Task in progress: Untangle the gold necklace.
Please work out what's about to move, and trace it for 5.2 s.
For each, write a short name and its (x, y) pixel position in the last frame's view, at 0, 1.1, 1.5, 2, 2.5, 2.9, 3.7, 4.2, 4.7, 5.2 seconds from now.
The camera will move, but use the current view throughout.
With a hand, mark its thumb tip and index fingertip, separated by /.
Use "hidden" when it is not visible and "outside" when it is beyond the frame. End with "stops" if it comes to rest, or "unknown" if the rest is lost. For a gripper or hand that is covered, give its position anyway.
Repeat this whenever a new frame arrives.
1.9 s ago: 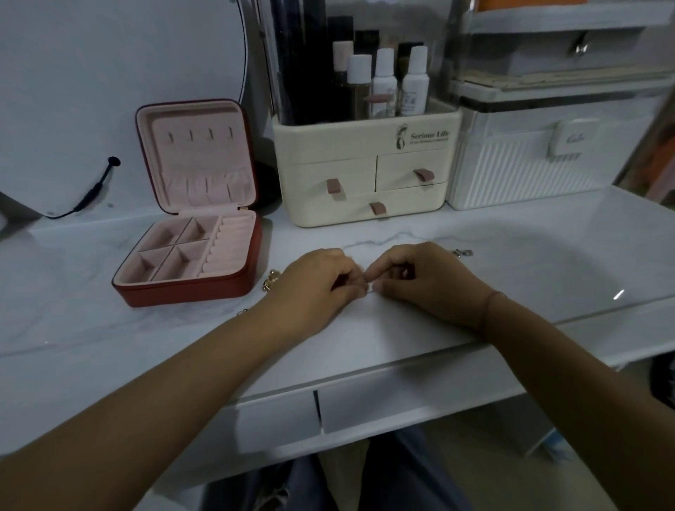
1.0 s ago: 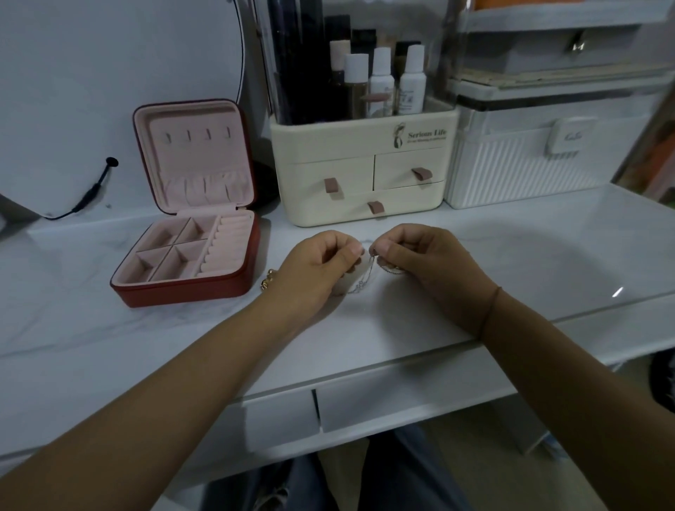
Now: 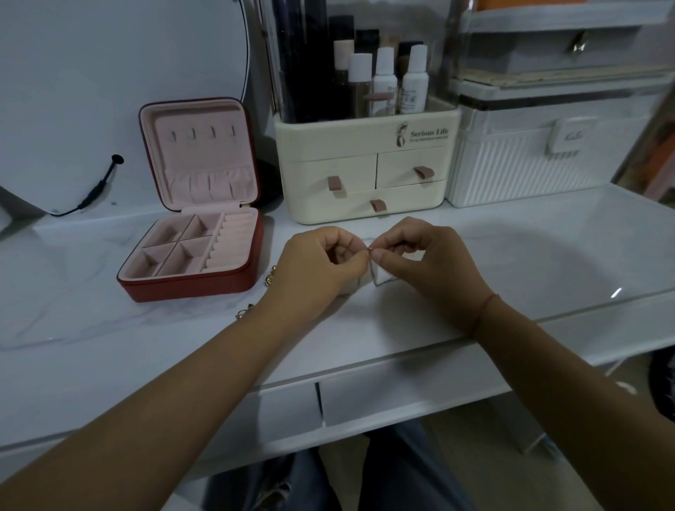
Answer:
silver necklace with large oval pendant: (377, 270) (377, 267) (379, 253) (386, 263) (410, 209) (411, 223) (402, 251) (405, 252) (394, 251) (392, 250)
silver necklace with small pendant: (365, 274) (353, 275) (351, 255) (369, 258) (399, 207) (404, 217) (394, 260) (400, 255) (390, 261) (380, 261)
left hand: (365, 254)/(368, 254) (353, 245)/(353, 253) (311, 222)/(313, 222) (293, 186)/(296, 190) (277, 151)/(283, 152) (289, 182)/(297, 181) (397, 256)/(382, 251) (398, 244)/(394, 254) (368, 219)/(378, 229) (363, 192)/(373, 199)
right hand: (372, 251)/(368, 248) (386, 255)/(388, 256) (413, 237)/(418, 241) (466, 184)/(486, 192) (535, 161)/(561, 173) (530, 186)/(557, 195) (405, 259)/(409, 251) (408, 245)/(409, 251) (412, 251)/(414, 259) (409, 250)/(409, 257)

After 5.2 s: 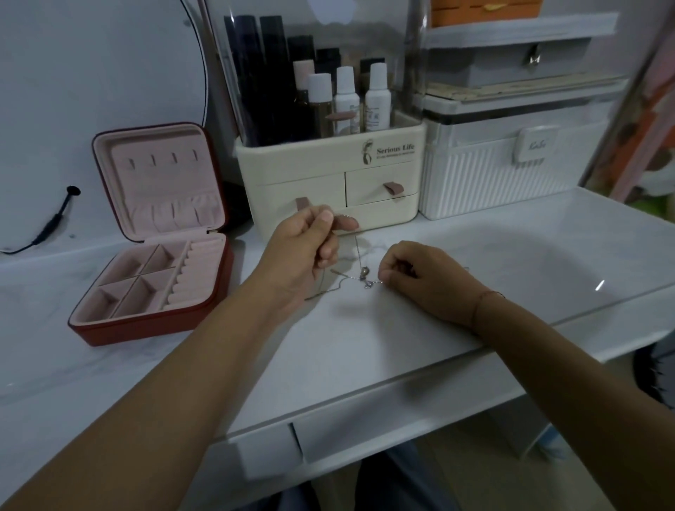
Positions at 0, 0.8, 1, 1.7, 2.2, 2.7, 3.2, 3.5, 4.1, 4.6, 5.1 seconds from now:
silver necklace with large oval pendant: (364, 272) (363, 273) (362, 271) (364, 278) (364, 226) (353, 241) (386, 269) (390, 284) (400, 261) (426, 233) (453, 255)
silver necklace with small pendant: (353, 282) (350, 281) (346, 280) (336, 281) (351, 269) (361, 287) (361, 300) (358, 295) (354, 293) (309, 262) (226, 284)
left hand: (329, 214)/(339, 222) (325, 217)/(327, 206) (325, 190)/(327, 176) (259, 144)/(256, 127) (323, 230)/(324, 221) (341, 269)/(349, 280) (329, 223)/(341, 243) (332, 264)/(326, 241) (276, 239)/(274, 246) (178, 80)/(212, 125) (95, 112)/(158, 151)
right hand: (383, 269)/(383, 276) (387, 262)/(389, 273) (379, 261)/(379, 261) (375, 256)/(374, 266) (363, 192)/(366, 212) (360, 213)/(363, 228) (363, 231)/(363, 239) (373, 256)/(376, 252) (400, 229)/(387, 229) (440, 203)/(414, 184) (479, 231)/(456, 221)

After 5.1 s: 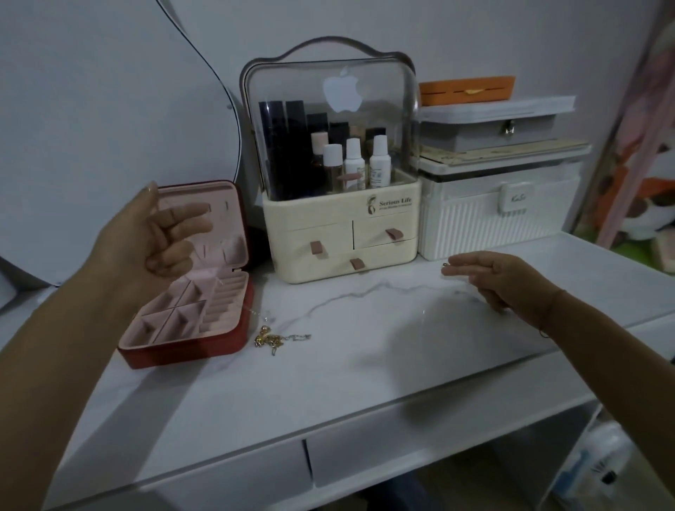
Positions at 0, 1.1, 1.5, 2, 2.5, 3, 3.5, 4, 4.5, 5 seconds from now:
silver necklace with large oval pendant: (448, 293) (392, 297) (388, 307) (367, 308) (392, 294) (397, 316) (418, 326) (412, 323) (402, 316) (402, 316)
silver necklace with small pendant: (256, 314) (335, 294) (335, 294) (335, 294) (335, 294) (335, 294) (335, 294) (335, 294) (342, 288) (338, 301)
left hand: (165, 180)/(209, 209) (366, 269)/(370, 242) (383, 241)/(384, 262) (394, 237)/(385, 275) (331, 249)/(333, 261) (340, 256)/(340, 261) (396, 302)/(397, 295) (398, 301)/(385, 277) (350, 296)/(346, 280) (338, 310)/(348, 301)
right hand: (470, 271)/(450, 262) (397, 236)/(369, 222) (391, 255)/(377, 245) (392, 259)/(397, 260) (455, 318)/(454, 319) (444, 345)/(447, 355) (456, 349)/(448, 354) (446, 359)/(431, 337) (439, 354)/(441, 318) (364, 291)/(350, 272)

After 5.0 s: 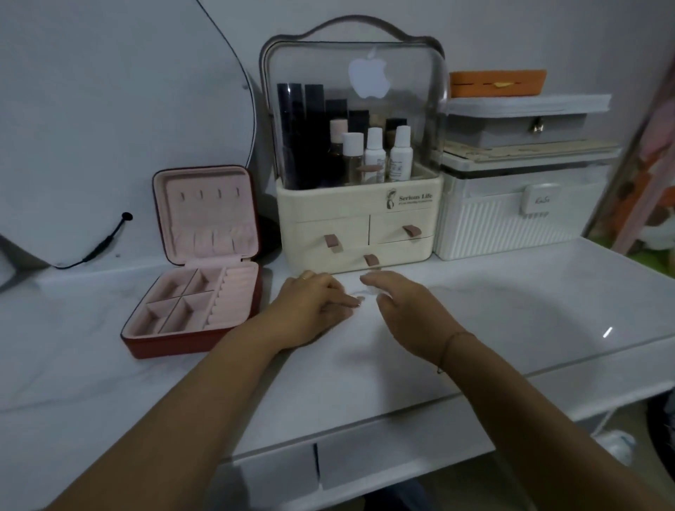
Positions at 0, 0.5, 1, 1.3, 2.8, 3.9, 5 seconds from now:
silver necklace with small pendant: (359, 299) (340, 312) (380, 323) (385, 323) (389, 326) stops
tangled gold necklace: (296, 335) (296, 335) (296, 335) hidden (263, 318) (303, 245) (303, 255)
left hand: (350, 307)/(360, 298) (333, 290)/(339, 301) (363, 289)/(352, 288) (359, 324)/(349, 294) (275, 271)/(281, 280) (306, 255)/(318, 257) (301, 243)/(318, 245)
right hand: (380, 289)/(365, 268) (339, 346)/(355, 321) (401, 390)/(419, 375) (406, 389)/(420, 366) (274, 319)/(283, 324) (322, 246)/(312, 235) (313, 272)/(305, 261)

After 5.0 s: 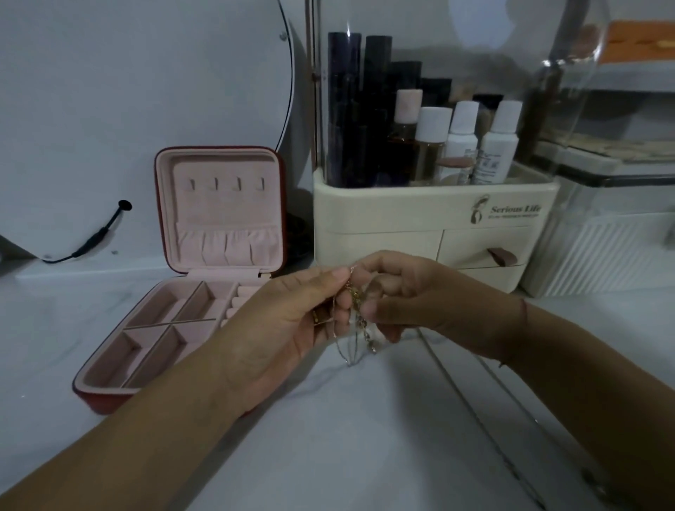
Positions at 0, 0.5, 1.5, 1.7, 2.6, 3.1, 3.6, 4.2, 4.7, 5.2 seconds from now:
tangled gold necklace: (355, 308) (371, 293) (357, 277) (357, 280) (373, 282) (370, 284) (365, 285) (363, 290) (363, 282) (359, 268)
left hand: (348, 273)/(374, 279) (353, 276)/(368, 291) (336, 262)/(349, 269) (354, 264)/(358, 263) (370, 314)/(386, 294) (352, 277)/(374, 289) (349, 274)/(356, 291) (339, 265)/(352, 275) (355, 289)/(336, 273) (321, 254)/(306, 282)
right hand: (360, 313)/(347, 291) (381, 277)/(366, 292) (389, 265)/(385, 272) (381, 265)/(383, 287) (385, 255)/(384, 272) (384, 256)/(389, 269) (382, 263)/(388, 274) (378, 269)/(398, 289) (379, 266)/(405, 290) (400, 242)/(409, 259)

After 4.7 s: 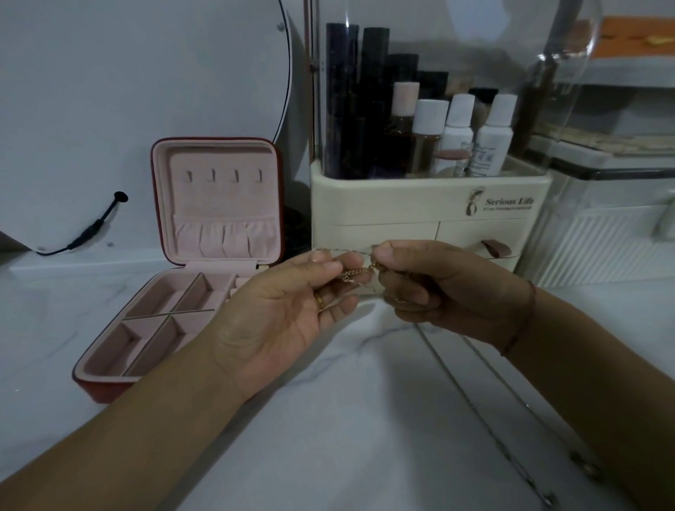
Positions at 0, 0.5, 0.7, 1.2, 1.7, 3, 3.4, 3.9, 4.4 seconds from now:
tangled gold necklace: (361, 271) (357, 257) (366, 256) (371, 253) (372, 265) (352, 266) (359, 268) (353, 257) (353, 265)
left hand: (354, 276)/(335, 261) (320, 244)/(305, 270) (323, 244)/(309, 282) (357, 297)/(310, 289) (365, 297)/(372, 277) (327, 272)/(325, 251) (345, 275)/(344, 295) (352, 292)/(351, 276) (343, 273)/(333, 269)
right hand: (376, 255)/(402, 279) (397, 232)/(406, 249) (397, 227)/(385, 223) (401, 232)/(382, 222) (397, 233)/(380, 226) (372, 264)/(393, 271) (373, 252)/(397, 264) (384, 247)/(422, 270) (384, 246)/(402, 263)

